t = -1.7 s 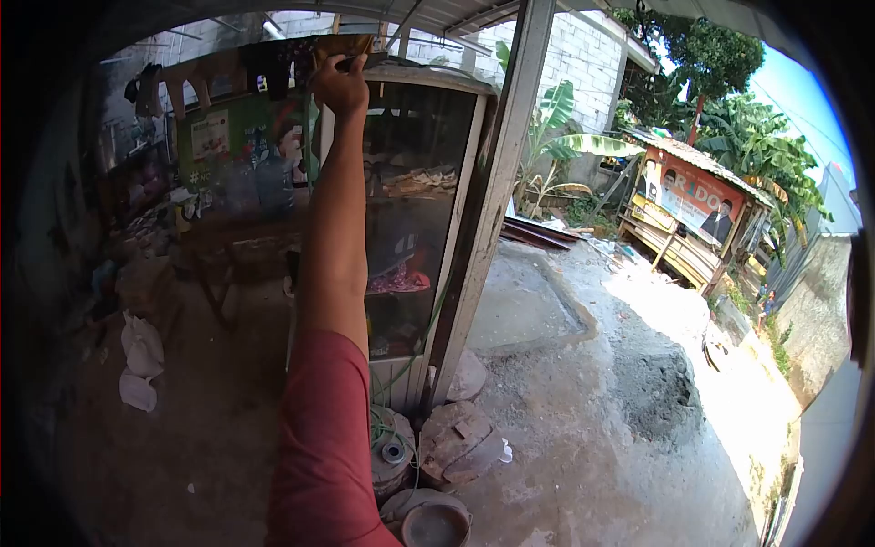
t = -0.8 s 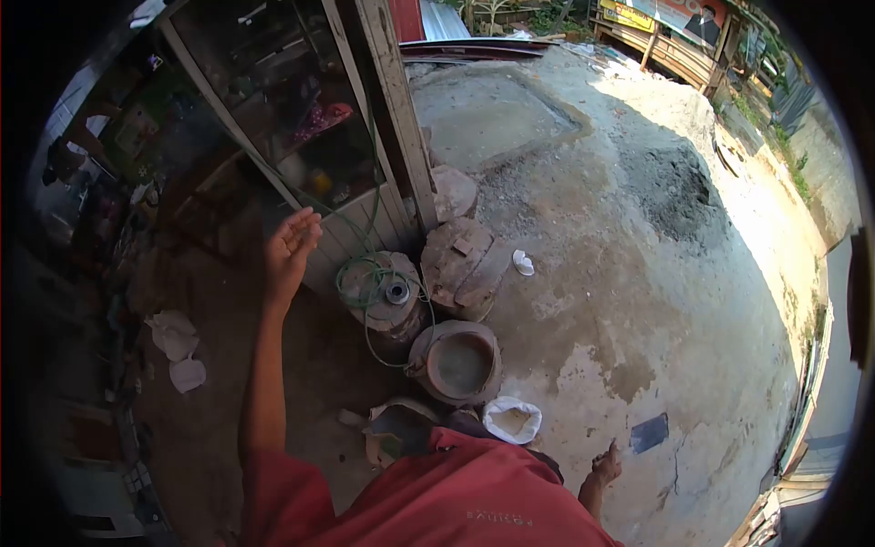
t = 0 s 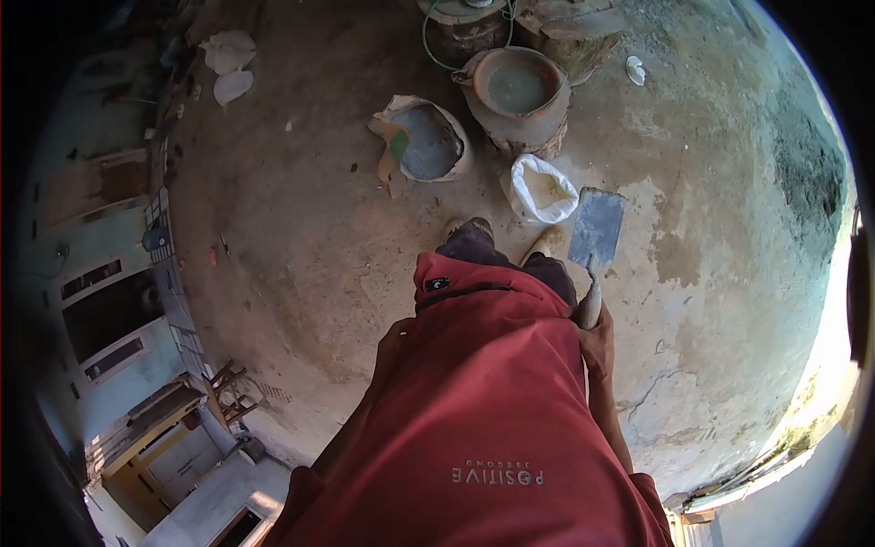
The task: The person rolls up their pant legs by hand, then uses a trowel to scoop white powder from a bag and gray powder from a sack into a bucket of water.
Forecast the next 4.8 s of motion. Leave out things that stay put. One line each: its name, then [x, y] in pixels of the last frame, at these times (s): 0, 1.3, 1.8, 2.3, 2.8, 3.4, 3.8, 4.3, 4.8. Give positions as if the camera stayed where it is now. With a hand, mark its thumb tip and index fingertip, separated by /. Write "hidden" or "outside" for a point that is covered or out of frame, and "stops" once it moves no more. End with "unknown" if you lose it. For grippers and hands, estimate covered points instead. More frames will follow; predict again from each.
square-bladed trowel with wooden handle: [593, 257] [480, 170] [394, 293] [411, 265] [589, 235] [623, 297] [634, 313] [654, 326] [650, 327]
left hand: [416, 329]/[417, 319] [458, 388]/[458, 386] [427, 385]/[435, 374] [430, 382]/[436, 371] [418, 360]/[419, 353] [560, 285]/[556, 283] [592, 313]/[595, 308] [590, 310]/[593, 304] [580, 307]/[579, 302]
right hand: [564, 317]/[577, 306] [491, 206]/[503, 204] [448, 322]/[439, 299] [465, 299]/[459, 280] [596, 293]/[607, 283] [588, 350]/[603, 340] [588, 355]/[603, 348] [600, 352]/[619, 346] [596, 357]/[614, 348]

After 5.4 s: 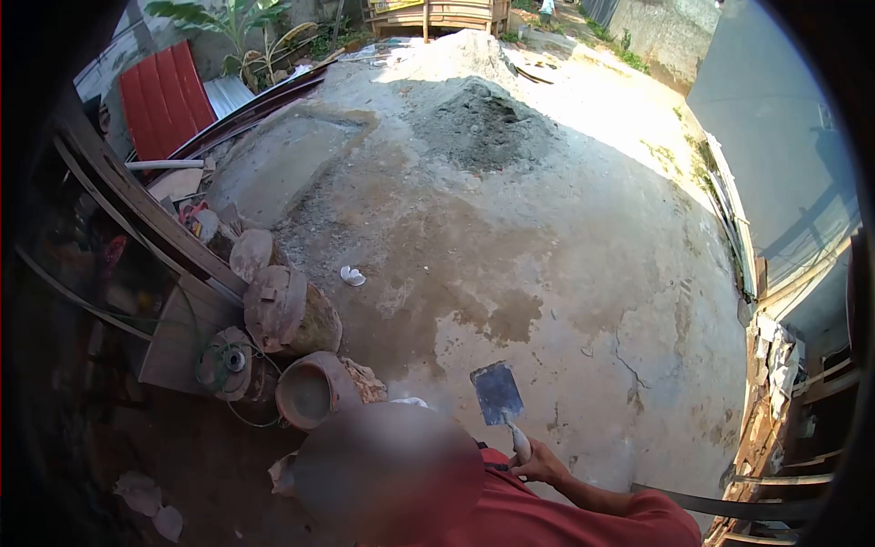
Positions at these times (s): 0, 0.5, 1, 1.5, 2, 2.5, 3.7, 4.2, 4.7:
square-bladed trowel with wooden handle: [506, 414] [504, 415] [490, 418] [494, 430] [506, 421] [504, 400] [403, 406] [415, 376] [439, 388]
left hand: [420, 491]/[420, 494] [418, 489]/[419, 488] outside outside outside outside [423, 511]/[419, 504] unknown
right hand: [509, 469]/[515, 448] [510, 467]/[515, 450] [511, 462]/[511, 447] [509, 460]/[512, 442] [508, 457]/[513, 438] [507, 452]/[514, 432] [439, 451]/[442, 424] [433, 411]/[443, 393] [449, 419]/[464, 404]

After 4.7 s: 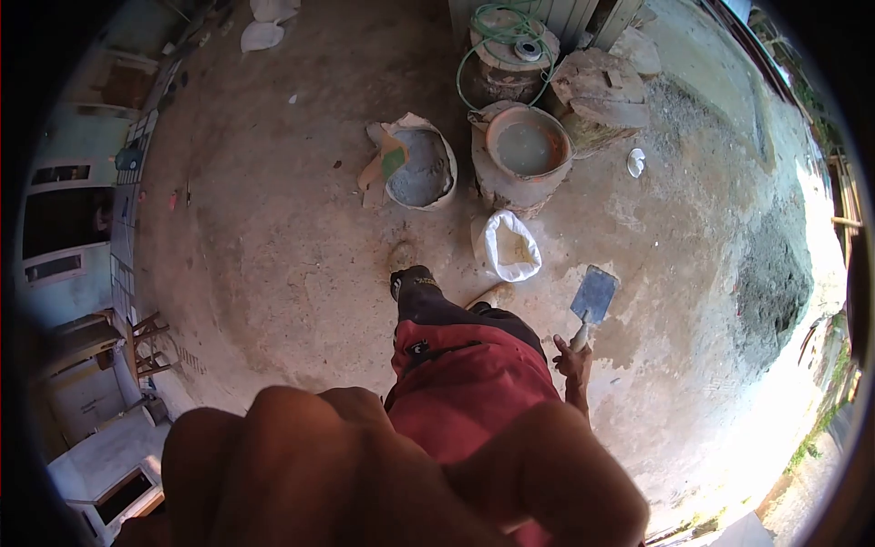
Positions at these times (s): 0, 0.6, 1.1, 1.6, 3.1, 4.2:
square-bladed trowel with wooden handle: [587, 313] [595, 312] [588, 271] [575, 254] [572, 279] [456, 182]
right hand: [556, 331]/[568, 340] [566, 327]/[577, 338] [560, 287]/[570, 299] [545, 253]/[553, 266] [549, 265]/[549, 273] [449, 188]/[453, 174]

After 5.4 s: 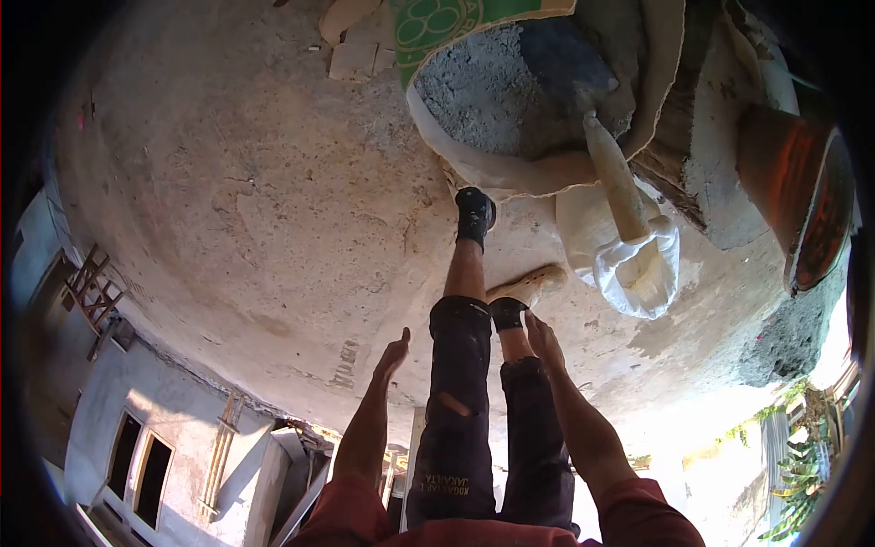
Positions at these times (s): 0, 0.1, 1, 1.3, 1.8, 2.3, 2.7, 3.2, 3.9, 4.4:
left hand: [414, 323]/[410, 337] [406, 309]/[419, 333] [426, 325]/[424, 315] [429, 308]/[429, 299] stops
right hand: [526, 303]/[523, 303] [526, 288]/[520, 293] [492, 324]/[501, 309] [487, 307]/[488, 299] [507, 329]/[511, 319] [483, 295]/[483, 289] [484, 283]/[485, 283] [516, 279]/[523, 281] [487, 294]/[486, 294] [485, 288]/[491, 279]

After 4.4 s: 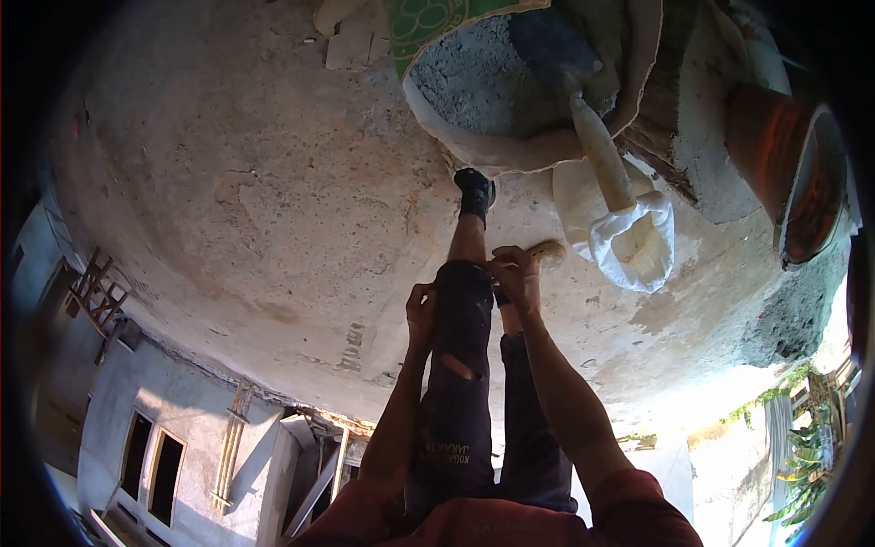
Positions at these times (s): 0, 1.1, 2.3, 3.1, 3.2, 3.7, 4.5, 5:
left hand: [433, 287]/[435, 281] [434, 303]/[426, 288] [436, 245]/[441, 247] [431, 237]/[444, 240] [427, 235]/[433, 239] [539, 338]/[532, 315] [495, 340]/[487, 341] [495, 338]/[483, 325]
right hand: [485, 263]/[490, 255] [496, 295]/[497, 285] [496, 240]/[493, 241] [498, 230]/[492, 232] [506, 228]/[504, 228] [533, 348]/[531, 335] [525, 355]/[521, 341] [522, 355]/[518, 347]

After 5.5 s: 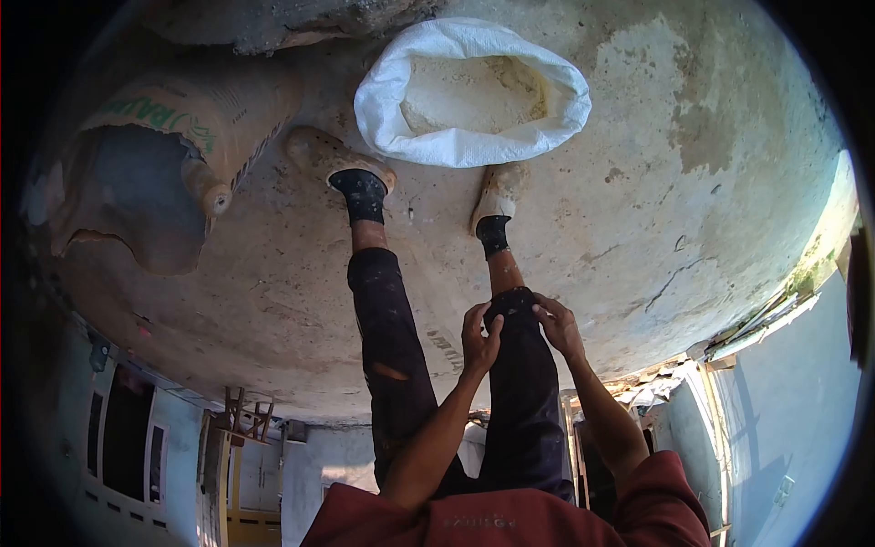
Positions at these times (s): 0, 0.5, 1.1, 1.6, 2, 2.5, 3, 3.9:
left hand: [501, 313]/[489, 303] [495, 294]/[491, 288] [494, 295]/[493, 287] [490, 295]/[490, 287] [487, 293]/[491, 288] [487, 323]/[480, 311] [493, 320]/[490, 311] [487, 295]/[485, 295]
right hand: [534, 303]/[534, 290] [504, 261]/[515, 264] [498, 264]/[504, 261] [497, 270]/[499, 255] [484, 274]/[489, 267] [532, 286]/[533, 276] [535, 312]/[531, 307] [533, 291]/[529, 293]

